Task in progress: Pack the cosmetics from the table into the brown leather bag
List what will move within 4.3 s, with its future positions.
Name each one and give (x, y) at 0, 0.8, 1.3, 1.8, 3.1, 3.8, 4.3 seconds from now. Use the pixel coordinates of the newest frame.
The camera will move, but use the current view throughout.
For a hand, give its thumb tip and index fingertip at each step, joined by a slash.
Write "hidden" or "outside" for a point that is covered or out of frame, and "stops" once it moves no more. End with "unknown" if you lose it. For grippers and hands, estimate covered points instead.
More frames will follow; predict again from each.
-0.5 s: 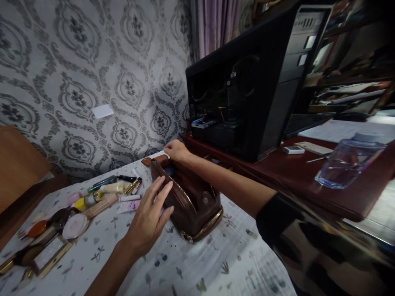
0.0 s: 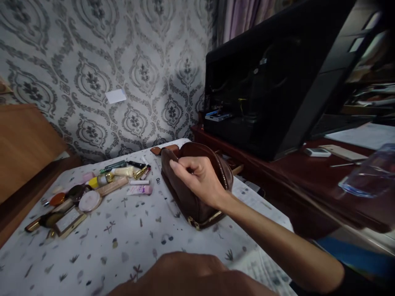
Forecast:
frosted jar with gold lid: (104, 179) (104, 179) (104, 179) (104, 179) (104, 179) (104, 179) (107, 196)
large peach cosmetic tube: (113, 186) (113, 186) (113, 186) (110, 198) (86, 180) (84, 194) (76, 189)
right hand: (172, 162)/(193, 179) (138, 202)/(134, 200) (139, 204)/(135, 204) (136, 206)/(131, 204) (131, 206)/(126, 204) (132, 207)/(127, 206) (132, 205)/(126, 202)

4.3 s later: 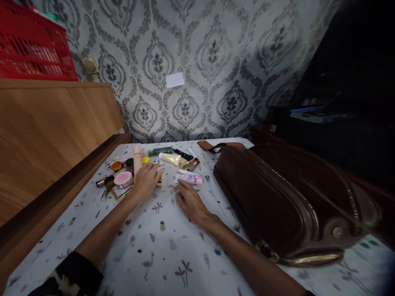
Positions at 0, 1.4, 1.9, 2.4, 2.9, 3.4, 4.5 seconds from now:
frosted jar with gold lid: (158, 178) (164, 198) (174, 196) (185, 193) (186, 194) (187, 191) (183, 189)
left hand: (163, 170)/(161, 169) (162, 177)/(167, 179) (203, 223)/(198, 210) (193, 182)/(194, 187) (181, 176)/(192, 185) (180, 183)/(193, 202) (180, 185)/(184, 193)
right hand: (178, 195)/(172, 189) (169, 195)/(168, 186) unknown

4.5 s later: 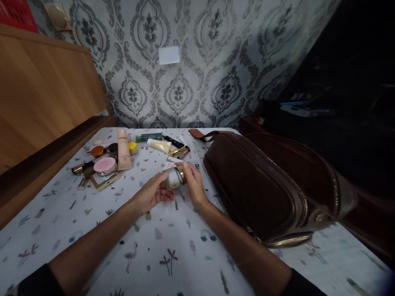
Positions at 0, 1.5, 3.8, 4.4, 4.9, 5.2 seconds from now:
right hand: (183, 162)/(175, 168) (176, 162)/(172, 170) (193, 157)/(184, 181) (193, 156)/(180, 167) (185, 159)/(177, 165) (180, 161)/(177, 177)

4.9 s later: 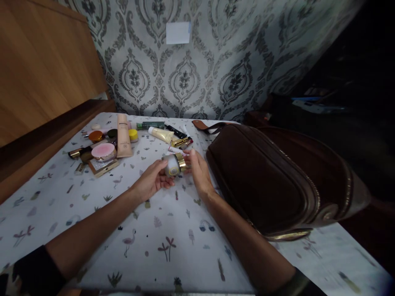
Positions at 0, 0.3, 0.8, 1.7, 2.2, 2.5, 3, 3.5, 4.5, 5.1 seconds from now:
left hand: (170, 160)/(168, 167) (174, 162)/(171, 169) (177, 166)/(173, 160) (177, 173)/(172, 153) (171, 164)/(170, 159) (174, 169)/(171, 158) (173, 169)/(169, 156) (176, 178)/(170, 153) (179, 182)/(171, 164) (175, 175)/(172, 162)
right hand: (190, 149)/(180, 155) (184, 151)/(179, 167) (183, 152)/(176, 165) (179, 155)/(173, 155) (175, 162)/(171, 146) (178, 154)/(174, 161) (176, 160)/(173, 152) (177, 155)/(178, 164) (174, 161)/(174, 166) (176, 159)/(172, 164)

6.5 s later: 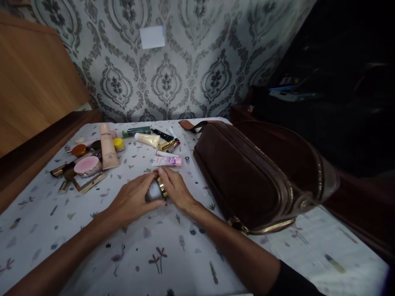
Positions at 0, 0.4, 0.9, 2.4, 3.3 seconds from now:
frosted jar with gold lid: (156, 189) (152, 184) (167, 172) (255, 135) hidden
left hand: (162, 199)/(160, 174) (157, 191)/(154, 167) (178, 186)/(162, 152) (249, 175)/(253, 151) (239, 175)/(251, 151)
right hand: (159, 168)/(155, 180) (157, 171)/(152, 171) (173, 169)/(164, 155) (255, 136)/(245, 129) (234, 162)/(228, 152)

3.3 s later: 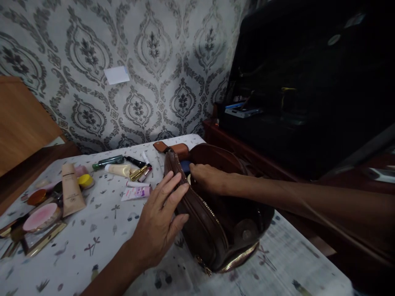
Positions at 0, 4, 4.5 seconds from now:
right hand: (194, 187)/(190, 176) (119, 226)/(123, 234) (122, 224)/(125, 233)

